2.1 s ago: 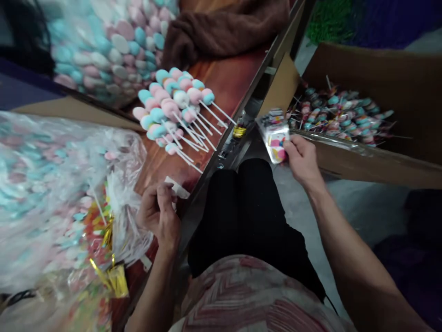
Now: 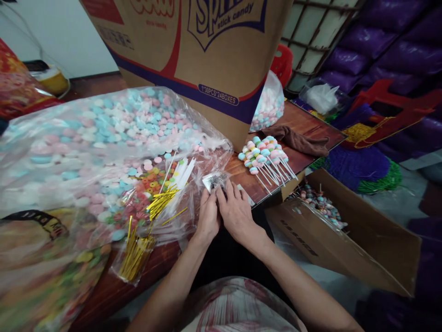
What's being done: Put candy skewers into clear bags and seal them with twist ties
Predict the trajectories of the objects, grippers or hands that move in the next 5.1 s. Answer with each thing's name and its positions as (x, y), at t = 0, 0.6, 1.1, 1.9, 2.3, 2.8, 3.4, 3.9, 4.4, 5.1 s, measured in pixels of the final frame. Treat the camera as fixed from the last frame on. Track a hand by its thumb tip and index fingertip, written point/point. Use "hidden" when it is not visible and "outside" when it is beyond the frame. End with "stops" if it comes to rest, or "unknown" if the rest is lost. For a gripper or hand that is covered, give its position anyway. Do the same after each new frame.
stack of clear printed bags: (216, 186) (219, 196) (223, 189) (226, 194) (243, 190) (210, 186) (214, 192) (212, 188) (213, 180) (213, 180)
clear printed candy bag: hidden hidden hidden hidden hidden hidden hidden hidden (222, 192) (248, 196)
left hand: (219, 186)/(218, 182) (213, 184)/(218, 183) (232, 191)/(226, 183) (214, 180)/(225, 178) (211, 186)/(201, 168) (179, 181)/(186, 170) (209, 193)/(221, 181) (211, 187)/(211, 190) (222, 189)/(221, 194) (253, 194)/(250, 192)
right hand: (224, 199)/(217, 185) (233, 201)/(227, 184) (232, 195)/(231, 198) (232, 197)/(235, 205) (250, 191)/(253, 199) (213, 184)/(216, 184) (227, 190)/(225, 192) (234, 195)/(229, 197) (231, 189)/(233, 195) (256, 199)/(257, 204)

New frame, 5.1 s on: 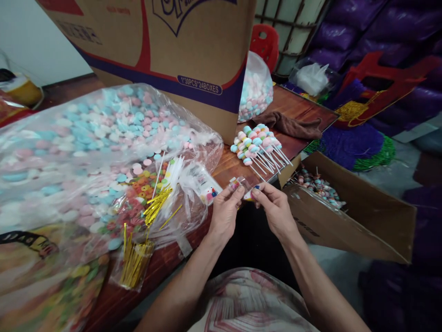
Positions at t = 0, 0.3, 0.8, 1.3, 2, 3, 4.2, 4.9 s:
clear printed candy bag: (242, 189) (236, 189) (227, 184) (225, 186) (222, 186) (219, 180) (201, 170) (205, 173)
pastel candy skewer: hidden hidden hidden hidden hidden hidden (242, 172) (234, 182)
left hand: (246, 186)/(244, 184) (240, 184)/(238, 183) (225, 182)/(222, 185) (223, 186)/(221, 188) (213, 182)/(209, 184) (212, 175)/(210, 180) (193, 170)/(197, 171) (207, 168)/(205, 170)
right hand: (250, 191)/(252, 196) (245, 186)/(246, 198) (237, 186)/(244, 199) (236, 184)/(240, 199) (237, 177)/(242, 195) (237, 174)/(245, 191) (266, 184)/(261, 188) (259, 189)/(253, 194)

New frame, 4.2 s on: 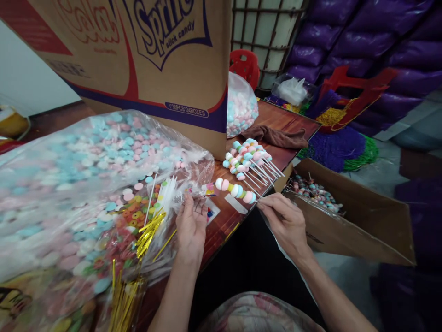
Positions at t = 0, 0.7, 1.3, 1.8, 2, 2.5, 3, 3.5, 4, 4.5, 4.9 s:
clear printed candy bag: (195, 191) (199, 195) (198, 196) (201, 192) (205, 192) (194, 196) (199, 197) (207, 200) (204, 196) (204, 200) (170, 215)
pastel candy skewer: (237, 191) (229, 202) (217, 207) (217, 203) (219, 202) (214, 209) (214, 208) (206, 199) (204, 195) (204, 200) (171, 216)
left hand: (188, 192)/(191, 192) (200, 191)/(199, 192) (201, 189)/(208, 193) (209, 191)/(218, 197) (218, 193)/(225, 199) (202, 183)/(201, 189) (206, 185)/(209, 192) (222, 193)/(223, 196) (220, 199)/(227, 201) (221, 209)/(236, 213) (184, 231)/(193, 232)
right hand: (262, 202)/(257, 207) (255, 208)/(250, 213) (245, 212)/(239, 220) (235, 217)/(233, 225) (235, 216)/(236, 225) (240, 218)/(235, 228) (235, 220)/(234, 232) (229, 214)/(229, 225) (225, 226)/(231, 241) (221, 218)/(223, 227) (187, 232)/(199, 243)

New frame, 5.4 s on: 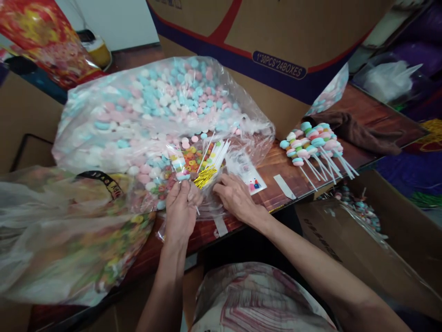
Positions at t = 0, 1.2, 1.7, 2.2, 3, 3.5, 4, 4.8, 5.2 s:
stack of clear printed bags: (247, 173) (247, 173) (247, 173) (247, 173) (247, 173) (247, 173) (247, 173) (261, 173) (285, 150)
clear printed candy bag: (178, 164) (253, 159) (258, 164) (277, 166) (271, 159) (313, 188) (306, 175) hidden hidden
pastel candy skewer: (179, 166) (253, 161) (258, 166) (276, 168) (270, 162) (313, 189) (307, 178) hidden hidden
gold twist tie: hidden (240, 177) (254, 183) (265, 182) (268, 181) (311, 194) (313, 199) hidden hidden
left hand: (194, 177)/(188, 191) (250, 179)/(244, 182) (252, 178)/(245, 184) unknown
right hand: (219, 187)/(216, 193) (253, 177)/(254, 185) (262, 180)/(262, 186) (268, 183)/(269, 183) (278, 185)/(269, 186) (323, 194)/(319, 199) (330, 209)/(317, 210) (279, 191)/(272, 189) (282, 173)/(276, 179)

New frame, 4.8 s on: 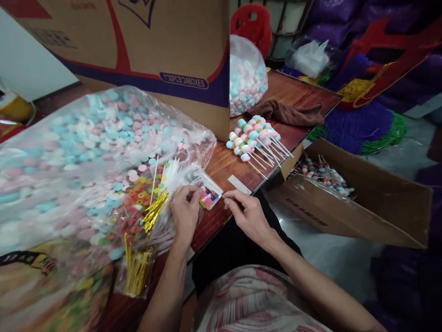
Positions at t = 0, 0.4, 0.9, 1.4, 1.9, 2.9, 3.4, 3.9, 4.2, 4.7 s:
stack of clear printed bags: (204, 188) (191, 173) stops
clear printed candy bag: hidden (208, 185) (214, 184) (211, 183) (216, 185) (213, 181) (216, 178) (210, 176) (205, 175) (202, 172)
pastel candy skewer: hidden hidden hidden hidden hidden hidden hidden hidden (255, 140) (241, 164)
left hand: (199, 189)/(200, 191) (209, 189)/(210, 193) (222, 184)/(219, 184) (216, 178)/(217, 182) (210, 175)/(208, 179) (194, 175)/(204, 182) (193, 175)/(204, 179) (197, 170)/(200, 176) (193, 171)/(197, 176) (190, 170)/(195, 174)
right hand: (227, 199)/(221, 199) (217, 184)/(219, 189) (233, 181)/(242, 195) (227, 178)/(232, 188) (233, 169)/(234, 187) (231, 173)/(239, 193) (236, 170)/(243, 189) (259, 146)/(257, 153) (269, 144)/(264, 149) (278, 179)/(273, 185)

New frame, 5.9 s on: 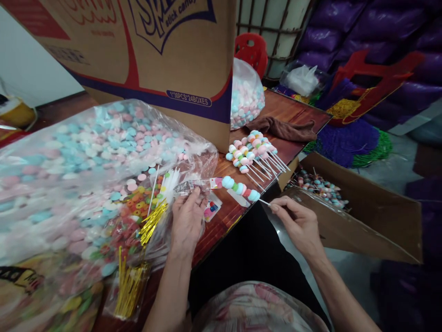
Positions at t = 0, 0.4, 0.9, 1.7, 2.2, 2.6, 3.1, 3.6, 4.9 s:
pastel candy skewer: (241, 189) (246, 184) (240, 188) (231, 198) (235, 199) (239, 195) (240, 193) (234, 200) (219, 198)
left hand: (201, 186)/(197, 188) (195, 185)/(195, 189) (195, 184)/(197, 186) (191, 183)/(196, 186) (192, 183)/(196, 187) (190, 184)/(195, 187) (192, 185)/(197, 185) (198, 183)/(204, 184) (215, 184)/(217, 187)
right hand: (273, 204)/(271, 211) (275, 201)/(274, 209) (274, 203)/(271, 208) (270, 206)/(269, 215) (267, 207)/(267, 217) (272, 206)/(271, 216) (273, 206)/(272, 214) (270, 209)/(268, 215) (241, 219)/(240, 229)

